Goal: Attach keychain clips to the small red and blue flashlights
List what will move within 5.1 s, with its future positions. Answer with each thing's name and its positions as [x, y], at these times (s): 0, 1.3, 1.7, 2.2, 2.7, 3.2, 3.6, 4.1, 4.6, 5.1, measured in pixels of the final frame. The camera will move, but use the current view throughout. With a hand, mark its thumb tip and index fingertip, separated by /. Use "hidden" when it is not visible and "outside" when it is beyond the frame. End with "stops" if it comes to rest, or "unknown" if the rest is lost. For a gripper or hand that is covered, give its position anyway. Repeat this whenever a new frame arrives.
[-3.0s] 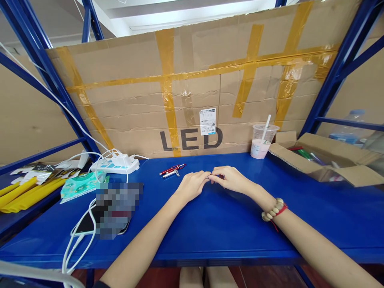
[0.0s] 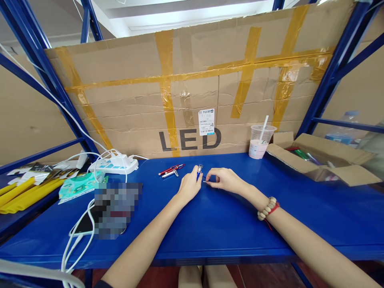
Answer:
blue carabiner clip: [208, 182] [212, 179] [210, 180] [211, 180] [211, 177] [213, 166] [211, 167] [208, 167] stops
left hand: [201, 174]/[201, 173] [202, 176]/[201, 179] [203, 175]/[202, 178] [204, 174]/[202, 179] [205, 173]/[203, 176] [204, 170]/[204, 180] [205, 171]/[206, 182] [206, 170]/[209, 180] [205, 169]/[207, 179] [204, 167]/[205, 178]
right hand: [209, 183]/[208, 182] [208, 181]/[203, 176] [206, 183]/[204, 179] [207, 183]/[208, 182] [207, 178]/[208, 180] [211, 167]/[208, 164] [209, 169]/[205, 164] [209, 169]/[205, 166] stops

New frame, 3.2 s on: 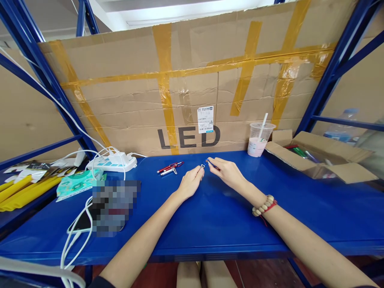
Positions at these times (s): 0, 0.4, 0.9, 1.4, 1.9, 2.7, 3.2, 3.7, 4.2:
blue mini flashlight: [202, 167] [203, 168] [203, 169] [202, 168] [201, 168] [191, 176] [178, 168] [190, 171] [188, 174]
blue carabiner clip: [211, 164] [209, 164] [206, 164] [205, 165] [206, 166] [200, 176] [184, 169] [195, 174] [197, 175]
red flashlight with clip: [164, 170] [164, 170] [164, 170] [164, 170] [164, 170] [164, 170] [162, 170] [187, 170] [188, 170]
red flashlight with clip: [173, 165] [173, 165] [173, 165] [173, 165] [173, 165] [173, 165] [175, 165] [190, 167] [190, 168]
left hand: [203, 168]/[202, 178] [203, 169]/[204, 180] [204, 168]/[207, 178] [203, 167]/[205, 177] [202, 164]/[203, 175] [194, 176]/[195, 175] [181, 169]/[172, 163] [190, 172]/[192, 166] [191, 175]/[180, 165]
right hand: [210, 164]/[206, 162] [207, 166]/[204, 162] [207, 167]/[203, 163] [207, 167]/[201, 163] [208, 166]/[201, 162] [210, 173]/[202, 172] [209, 175]/[205, 173] stops

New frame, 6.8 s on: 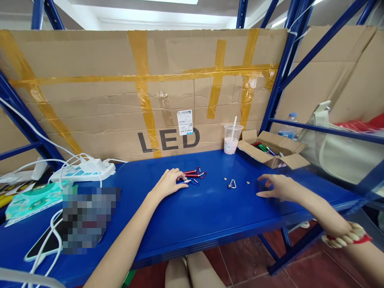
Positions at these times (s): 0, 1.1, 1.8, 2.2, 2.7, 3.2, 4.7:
silver mini flashlight: hidden [178, 177] [182, 168] [187, 169] [187, 170] [187, 171] [184, 170]
left hand: [189, 185]/[185, 181] [180, 179]/[179, 176] [180, 170]/[183, 168] [185, 173]/[188, 170] [186, 173]/[187, 170] [186, 174]/[188, 171] [184, 173]/[185, 171]
right hand: [256, 193]/[257, 181] [210, 173]/[209, 170] [211, 174]/[210, 173] [195, 166]/[193, 165] [193, 169]/[192, 168] [193, 169]/[191, 171] [208, 174]/[207, 173]

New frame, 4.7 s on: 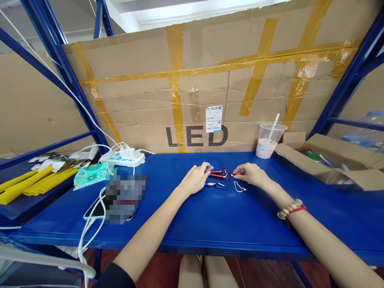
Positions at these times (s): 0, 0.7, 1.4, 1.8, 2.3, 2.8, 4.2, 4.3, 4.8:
right hand: [235, 176]/[233, 174] [218, 171]/[216, 170] [218, 171]/[216, 170] [217, 172]/[215, 172] [233, 177]/[233, 173] [233, 175]/[232, 175] [231, 185]/[233, 180] [236, 192]/[236, 185] [233, 187]/[234, 184]

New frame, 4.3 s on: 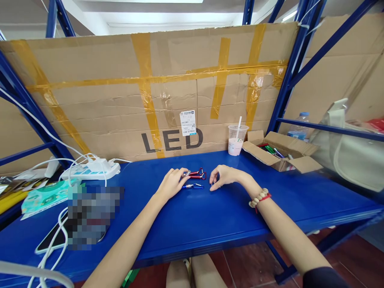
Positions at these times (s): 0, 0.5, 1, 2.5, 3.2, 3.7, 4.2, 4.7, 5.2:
silver carabiner clip: [214, 186] [210, 183] [202, 177] [202, 171] [202, 171] [202, 171] [202, 172] [201, 172] [200, 178]
right hand: [211, 191]/[212, 184] [208, 187]/[210, 183] [202, 175]/[203, 174] [201, 169]/[208, 167] [201, 166]/[200, 166] [200, 168]/[200, 167] [200, 169]/[199, 166] [199, 170]/[198, 168] [196, 177]/[196, 176]

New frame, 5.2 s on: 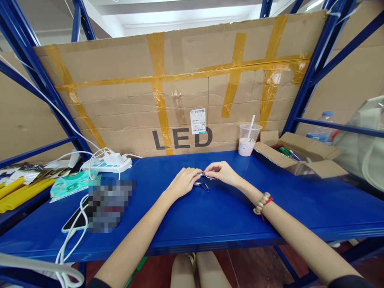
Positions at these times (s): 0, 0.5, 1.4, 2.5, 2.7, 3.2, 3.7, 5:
silver carabiner clip: [209, 176] [211, 179] [211, 180] [204, 181] [204, 180] [203, 175] [202, 172] [201, 169]
left hand: [200, 176]/[202, 175] [202, 178]/[207, 176] [203, 180]/[206, 177] [197, 178]/[205, 174] [198, 177]/[205, 173] [198, 173]/[200, 172] [197, 172]/[199, 172] [195, 170]/[195, 172]
right hand: [205, 174]/[205, 173] [206, 176]/[207, 174] [206, 177]/[207, 175] [201, 177]/[206, 188] [200, 176]/[204, 187] [201, 171]/[202, 176] [200, 178]/[199, 174] [203, 172]/[198, 165]

